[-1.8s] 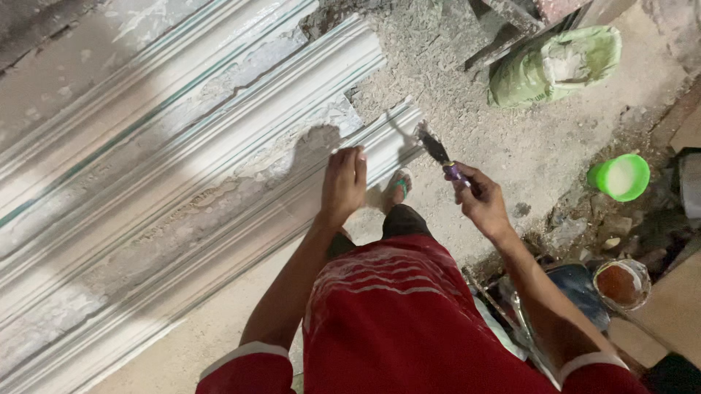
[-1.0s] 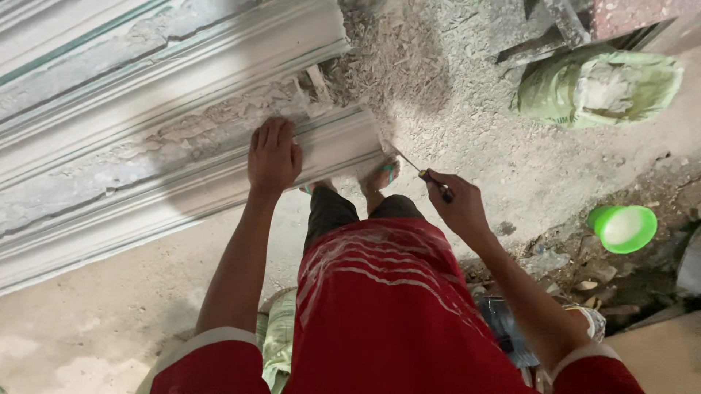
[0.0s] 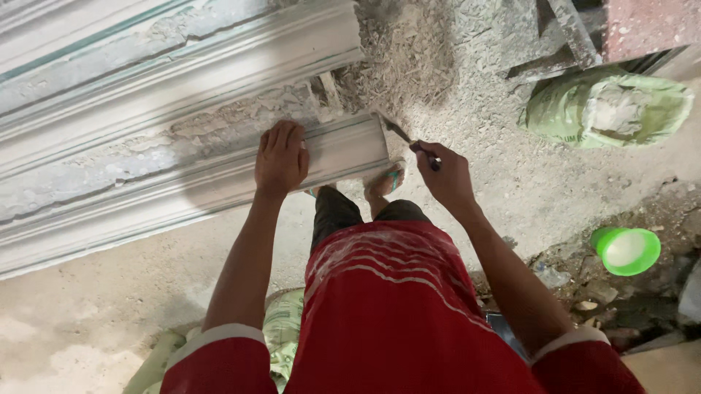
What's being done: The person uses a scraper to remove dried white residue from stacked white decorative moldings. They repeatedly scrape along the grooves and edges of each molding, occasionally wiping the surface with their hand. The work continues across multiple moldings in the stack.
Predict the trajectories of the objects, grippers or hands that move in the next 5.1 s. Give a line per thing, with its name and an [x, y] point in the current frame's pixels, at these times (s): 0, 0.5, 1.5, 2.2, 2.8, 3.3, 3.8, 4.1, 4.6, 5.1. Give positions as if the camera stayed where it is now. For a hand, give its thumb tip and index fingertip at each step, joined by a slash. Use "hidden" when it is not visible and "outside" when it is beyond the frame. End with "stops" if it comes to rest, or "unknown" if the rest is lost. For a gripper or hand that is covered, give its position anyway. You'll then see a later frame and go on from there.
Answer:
metal scraper with purple handle: [412, 144] [388, 78] [378, 35] [376, 23] [400, 39] [378, 64] [420, 75] [403, 138] [253, 232] [195, 236]
left hand: [303, 146]/[303, 129] [301, 144]/[299, 125] [303, 148]/[301, 125] [304, 149]/[302, 126] [300, 147]/[297, 124] [300, 149]/[296, 127] [301, 151]/[297, 128] [308, 156]/[301, 135] [263, 253]/[265, 233] [189, 258]/[194, 239]
right hand: [415, 154]/[415, 146] [393, 88]/[395, 81] [387, 46]/[386, 42] [385, 31]/[385, 26] [415, 47]/[408, 48] [389, 59]/[387, 67] [431, 81]/[428, 81] [409, 164]/[412, 140] [273, 276]/[269, 240] [342, 157]/[341, 145]

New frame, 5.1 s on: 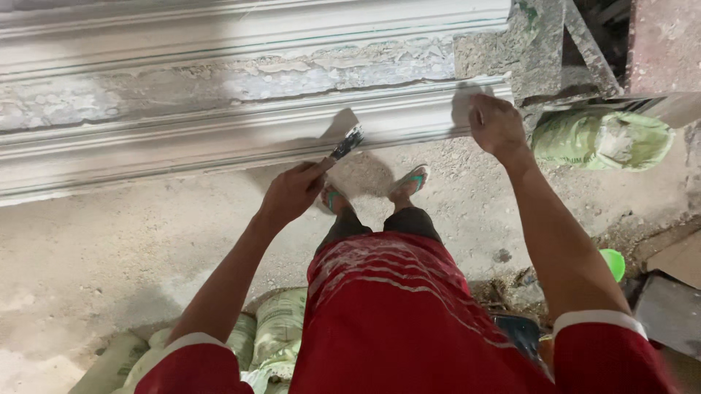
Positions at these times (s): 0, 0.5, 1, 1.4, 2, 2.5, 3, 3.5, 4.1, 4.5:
metal scraper with purple handle: [334, 155] [349, 150] [378, 147] [411, 144] [454, 134] [498, 123] [392, 150] [388, 150] [288, 158] [180, 177]
left hand: [319, 179]/[332, 158] [340, 173]/[343, 166] [367, 170]/[376, 162] [400, 164]/[407, 160] [441, 157]/[450, 150] [487, 144]/[490, 142] [390, 183]/[384, 157] [425, 163]/[394, 154] [320, 163]/[294, 160] [210, 187]/[186, 176]
right hand: [471, 108]/[467, 99] [464, 84]/[469, 95] [479, 104]/[470, 94] [470, 101]/[469, 91] [488, 84]/[484, 70] [475, 52]/[471, 48] [462, 100]/[453, 80] [402, 134]/[384, 124] [406, 137]/[386, 126] [326, 145]/[306, 134]

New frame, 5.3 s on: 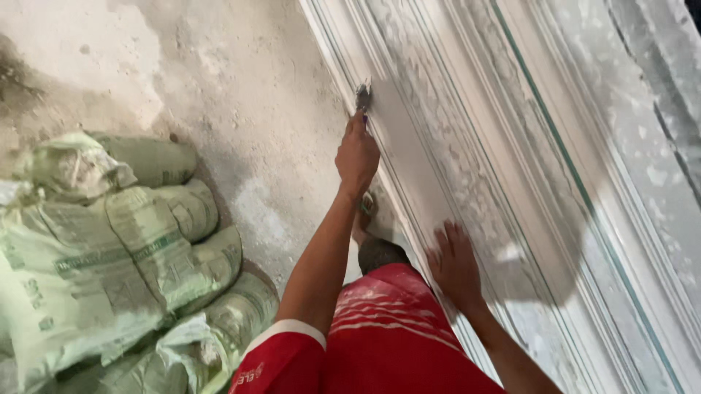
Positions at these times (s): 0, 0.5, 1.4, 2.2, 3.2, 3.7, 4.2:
metal scraper with purple handle: [361, 108] outside outside outside outside outside outside
left hand: [365, 137]/[361, 113] outside outside outside outside outside outside
right hand: [428, 252]/[436, 229] [382, 111]/[395, 80] outside outside outside outside outside

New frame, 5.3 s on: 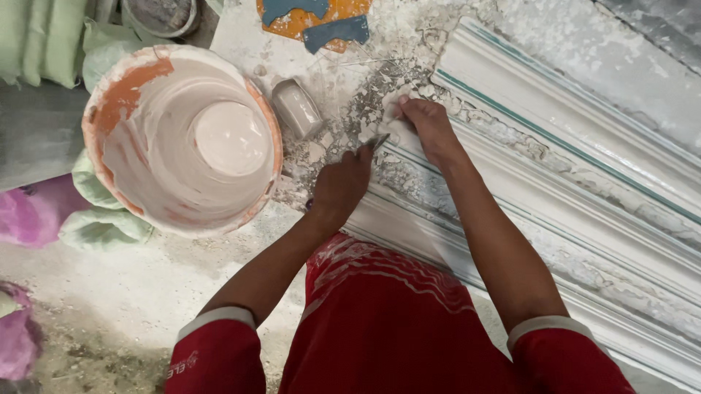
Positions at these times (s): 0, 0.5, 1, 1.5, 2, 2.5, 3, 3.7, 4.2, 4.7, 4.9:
metal scraper with purple handle: [372, 146] [381, 133] [380, 128] [384, 119] [390, 115] [383, 114] [392, 114] [387, 111] [387, 106] [390, 99] [408, 65]
left hand: [357, 169]/[360, 153] [367, 158]/[370, 152] [358, 155]/[365, 147] [376, 136]/[371, 131] [372, 137]/[374, 134] [376, 143]/[369, 119] [374, 132]/[374, 126] [369, 133]/[371, 114] [370, 122]/[373, 110] [375, 106]/[364, 116] [405, 83]/[396, 72]
right hand: [400, 96]/[390, 112] [415, 101]/[420, 108] [416, 113]/[409, 99] [414, 110]/[408, 101] [409, 103]/[408, 99] [406, 104]/[407, 102] [410, 106]/[408, 102] [407, 126]/[412, 130] [413, 124]/[418, 132] [416, 120]/[414, 127] [446, 140]/[442, 146]

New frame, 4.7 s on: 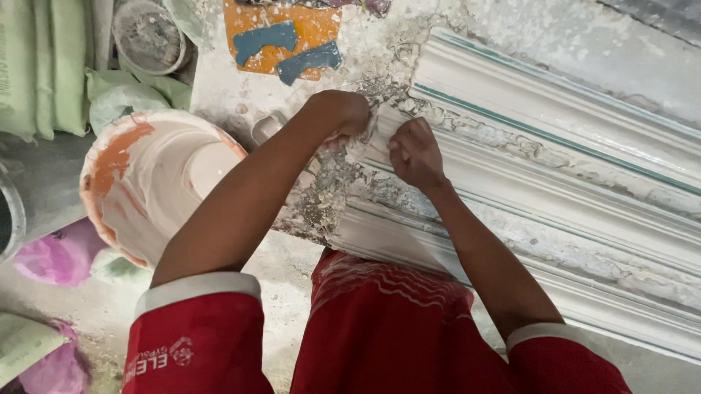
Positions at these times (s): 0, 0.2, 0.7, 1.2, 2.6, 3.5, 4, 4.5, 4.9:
metal scraper with purple handle: [367, 123] [374, 94] [433, 163] [493, 171] [442, 151] [595, 202] outside outside outside
left hand: [353, 131]/[343, 144] [372, 113]/[365, 100] [405, 176]/[398, 155] [470, 156]/[470, 160] [428, 165]/[435, 149] [588, 195]/[583, 197] outside outside outside
right hand: [394, 141]/[394, 148] [426, 158]/[423, 165] [452, 192]/[446, 162] [515, 186]/[507, 172] [500, 234]/[519, 215] [582, 272]/[608, 257] [569, 274]/[586, 252] outside outside

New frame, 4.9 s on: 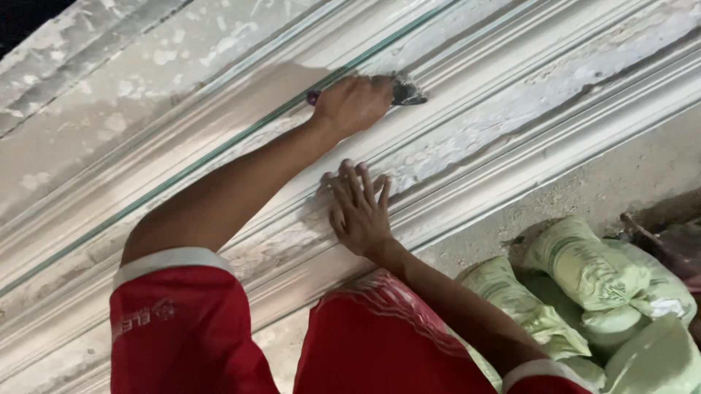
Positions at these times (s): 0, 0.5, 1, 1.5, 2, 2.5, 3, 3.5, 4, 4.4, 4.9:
metal scraper with purple handle: [387, 93] outside outside outside [677, 37] [685, 11] [618, 21] [622, 23] outside outside outside
left hand: [378, 93]/[377, 90] outside outside outside [700, 51]/[665, 43] [676, 42]/[678, 10] [611, 48]/[618, 34] [618, 46]/[613, 45] outside outside outside
right hand: [332, 212]/[329, 177] [659, 14]/outside outside outside outside outside outside outside outside outside outside

